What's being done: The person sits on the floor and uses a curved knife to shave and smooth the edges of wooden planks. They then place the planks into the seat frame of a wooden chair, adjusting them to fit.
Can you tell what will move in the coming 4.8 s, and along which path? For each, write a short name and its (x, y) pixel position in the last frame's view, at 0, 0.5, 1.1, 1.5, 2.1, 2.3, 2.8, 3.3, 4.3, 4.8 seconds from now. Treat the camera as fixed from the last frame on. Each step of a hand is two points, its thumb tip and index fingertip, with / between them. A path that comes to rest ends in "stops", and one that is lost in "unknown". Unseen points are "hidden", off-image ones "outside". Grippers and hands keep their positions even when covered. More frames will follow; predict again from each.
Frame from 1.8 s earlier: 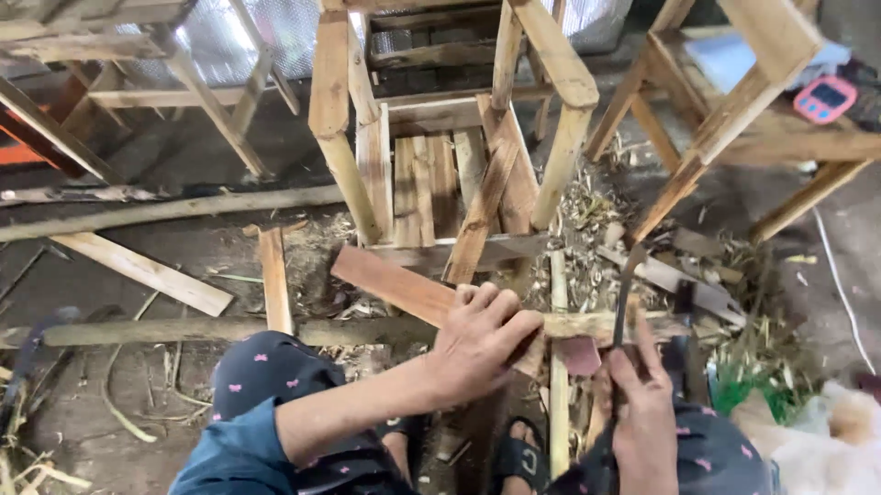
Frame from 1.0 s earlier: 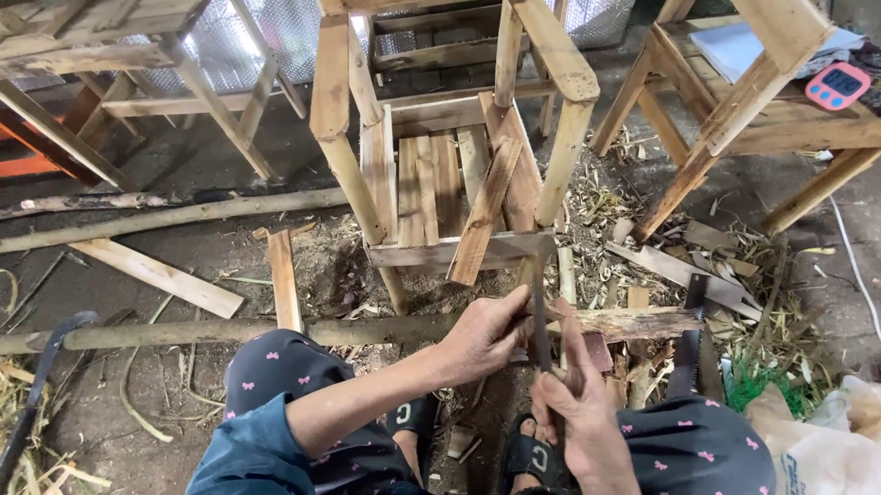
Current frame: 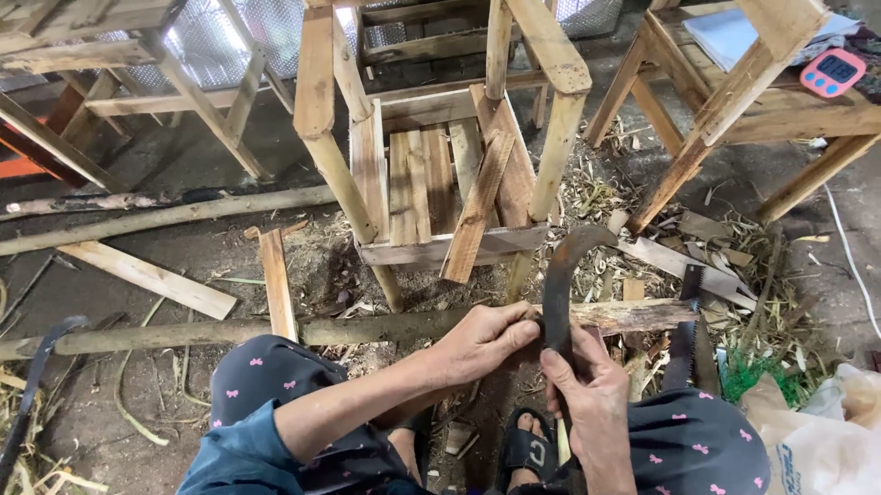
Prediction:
curved knife with wooden handle: (559, 360) (551, 358) (599, 344) (563, 364) (577, 347) (586, 357) (596, 369) (598, 367) (578, 366) (561, 362)
reddish-brown thin plank: (454, 378) (447, 392) (452, 385) (458, 349) (466, 354) (456, 310) (459, 268) (423, 268) (459, 320) (488, 356)
left hand: (534, 327)/(536, 336) (541, 329)/(555, 329) (536, 334)/(538, 332) (534, 329)/(552, 316) (525, 340)/(545, 330) (518, 327)/(546, 298) (488, 270)/(485, 260) (296, 199)/(293, 199) (474, 330)/(497, 299) (499, 359)/(527, 335)
right hand: (540, 360)/(557, 317) (533, 362)/(550, 315) (601, 355)/(594, 297) (568, 374)/(562, 301) (563, 345)/(563, 321) (591, 363)/(569, 308) (609, 371)/(581, 306) (613, 371)/(577, 308) (590, 380)/(567, 311) (562, 377)/(563, 313)

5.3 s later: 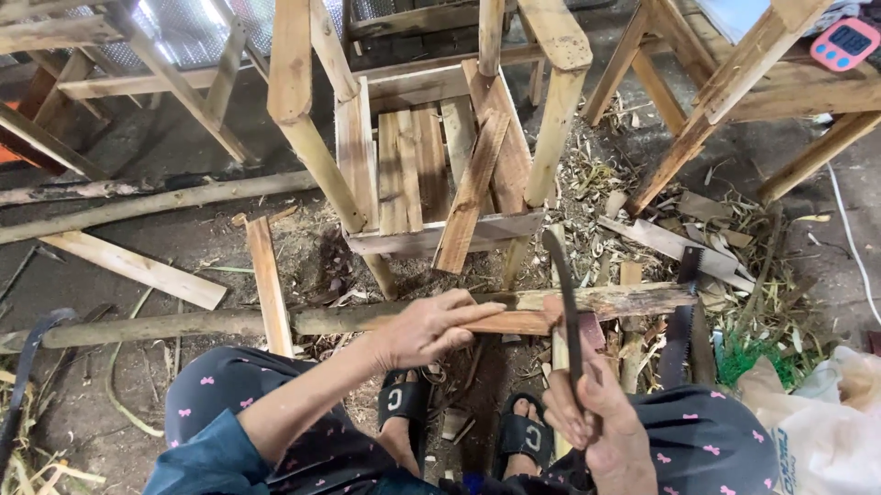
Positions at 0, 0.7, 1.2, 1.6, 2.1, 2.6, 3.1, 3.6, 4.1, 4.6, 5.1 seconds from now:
curved knife with wooden handle: (574, 360) (743, 432) (641, 356) (612, 344) stops
reddish-brown thin plank: (461, 320) (419, 284) (404, 279) (365, 277) (347, 258) (292, 233) (245, 217) (243, 217) (249, 216) (240, 211) (241, 211)
brown plank with dark knot: (471, 193) (471, 193) (471, 193) (471, 193) (463, 213) (322, 216) (277, 198) (274, 199) (278, 197) (272, 195) (271, 193)
pale streaked plank: (398, 173) (398, 173) (398, 173) (398, 173) (398, 173) (398, 173) (406, 191) (395, 166) stops
left hand: (470, 329)/(501, 304) (449, 296)/(453, 258) (422, 287)/(428, 268) (397, 265)/(403, 278) (374, 235)/(376, 238) (331, 228)/(316, 225) (281, 206)/(261, 201) (278, 204)/(258, 197) (281, 203)/(262, 198) (277, 201)/(251, 184) (276, 201)/(251, 179)
right hand: (580, 381)/(544, 303) (755, 377)/(718, 344) (619, 328)/(629, 338) (613, 290)/(627, 280) (456, 270)/(466, 278) (401, 314)/(396, 311) (420, 203)/(428, 206) (419, 189)/(421, 193) (414, 195)/(418, 198) (413, 195)/(418, 199) (406, 191)/(409, 193)

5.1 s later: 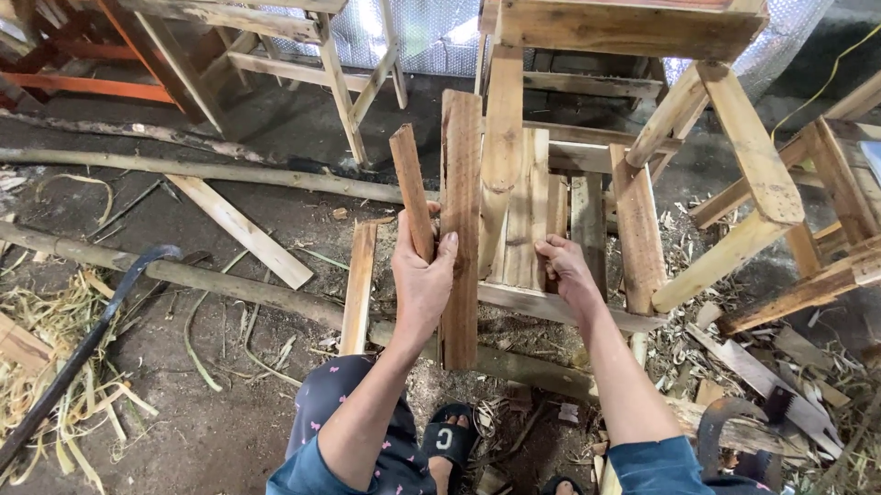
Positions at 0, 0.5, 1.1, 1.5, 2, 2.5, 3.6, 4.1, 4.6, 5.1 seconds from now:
reddish-brown thin plank: (420, 234) (420, 232) (421, 231) (408, 232) (485, 301) (472, 308) (266, 146) (253, 182) (346, 298) (390, 332)
brown plank with dark knot: (460, 230) (460, 229) (460, 229) (447, 224) (544, 239) (512, 293) (275, 152) (259, 189) (348, 301) (391, 332)
left hand: (453, 233)/(441, 208) (453, 234)/(440, 208) (455, 233)/(441, 207) (443, 227)/(423, 194) (521, 293)/(508, 254) (480, 268)/(508, 255) (322, 161)/(307, 143) (303, 188)/(276, 185) (364, 304)/(343, 303) (408, 340)/(383, 333)
right hand: (531, 239)/(532, 241) (533, 244)/(535, 245) (530, 239)/(533, 245) (541, 230)/(551, 226) (497, 350)/(500, 332) (536, 413)/(537, 347) (301, 479)/outside unknown

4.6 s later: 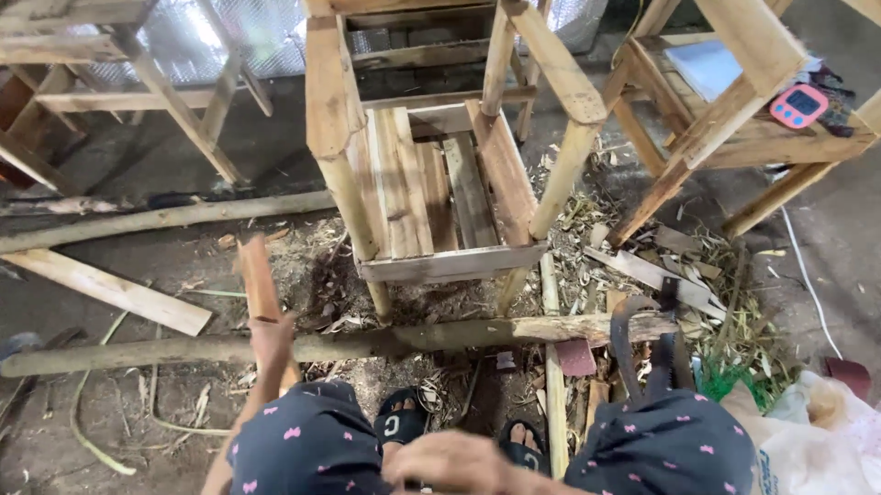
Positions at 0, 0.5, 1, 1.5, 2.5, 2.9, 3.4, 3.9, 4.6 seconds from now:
reddish-brown thin plank: (268, 316) (324, 337) (325, 336) (328, 319) stops
brown plank with dark knot: (271, 319) (326, 337) (327, 336) (328, 319) stops
orange-brown striped plank: (435, 197) (435, 197) (435, 197) (456, 202) (462, 166) (456, 178) stops
left hand: (289, 317)/(267, 323) (346, 341)/(320, 341) (344, 338)/(318, 334) (336, 308)/(323, 274) (443, 254)/(443, 242) (441, 249)/(441, 243) (445, 252)/(441, 233) (446, 249)/(445, 235) (450, 252)/(447, 242)
right hand: (405, 489)/(397, 473) (516, 374)/(512, 347) (495, 241)/(486, 235) (472, 227)/(483, 222) (486, 196)/(485, 205) (478, 201)/(476, 207) (475, 194)/(479, 197) (469, 199)/(473, 205) (472, 206)/(475, 212)

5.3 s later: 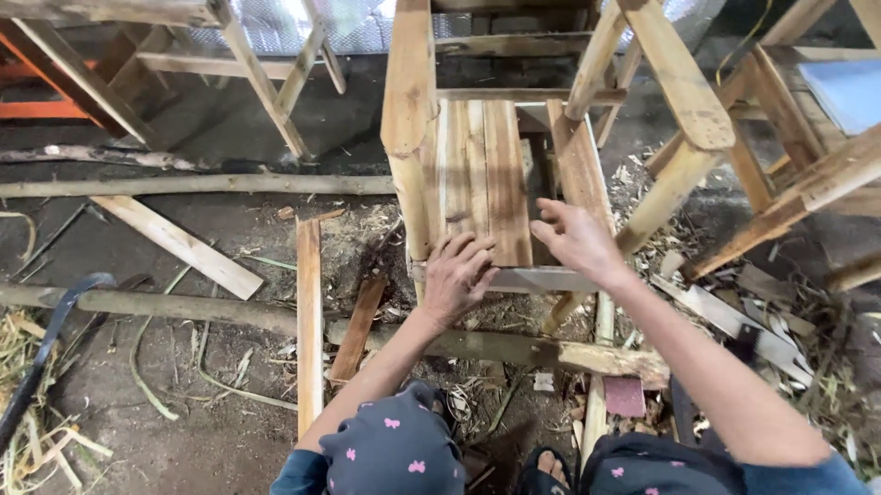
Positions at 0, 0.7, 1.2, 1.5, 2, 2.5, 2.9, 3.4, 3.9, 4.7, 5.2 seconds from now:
greyish pale plank: (542, 176) (542, 176) (542, 176) (542, 176) (542, 176) (542, 176) (542, 176) (542, 176) (547, 190) (550, 192) (557, 192)
left hand: (497, 268)/(490, 259) (513, 264)/(539, 238) (505, 266)/(528, 245) (523, 269)/(535, 237) (520, 274)/(528, 232) (536, 269)/(545, 228) (521, 269)/(528, 229) (533, 269)/(534, 227) stops
right hand: (533, 227)/(535, 201) outside (662, 462)/(655, 441) (625, 455)/(629, 430) (629, 493)/(626, 478) outside (650, 342)/(639, 341) (535, 219)/(544, 223) (541, 225)/(547, 214) (555, 239)/(565, 230) (583, 222)/(587, 227)

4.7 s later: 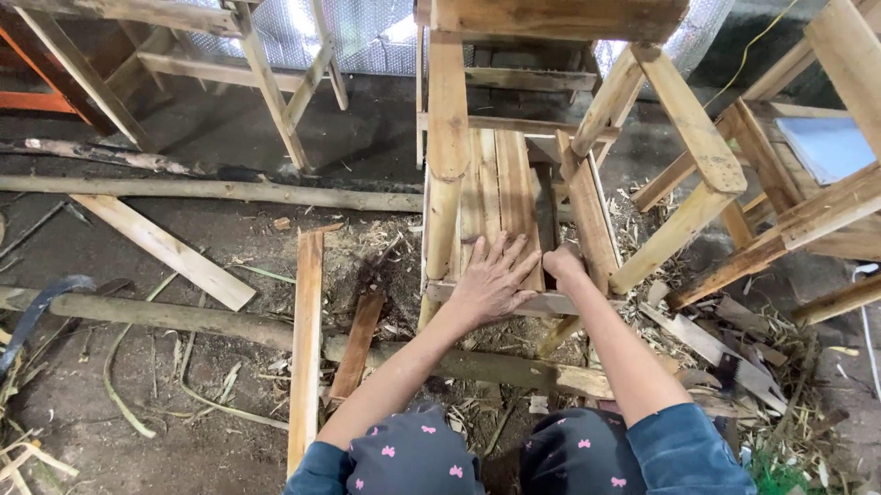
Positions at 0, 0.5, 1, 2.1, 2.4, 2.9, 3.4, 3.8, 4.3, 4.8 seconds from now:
greyish pale plank: (545, 214) (552, 215) (565, 228) (556, 216) (561, 214) (553, 208) stops
wide reddish notched plank: (586, 209) (586, 203) (586, 198) (578, 170) (578, 170) (578, 170) (578, 170) hidden hidden hidden
right hand: (549, 260)/(557, 252) (576, 245)/(578, 250) (591, 250)/(595, 255) (574, 267)/(582, 258) (579, 263)/(586, 256) (580, 261)/(583, 253) (575, 261)/(582, 255) (565, 262)/(570, 260) (564, 258)/(566, 254) (559, 270)/(567, 254)

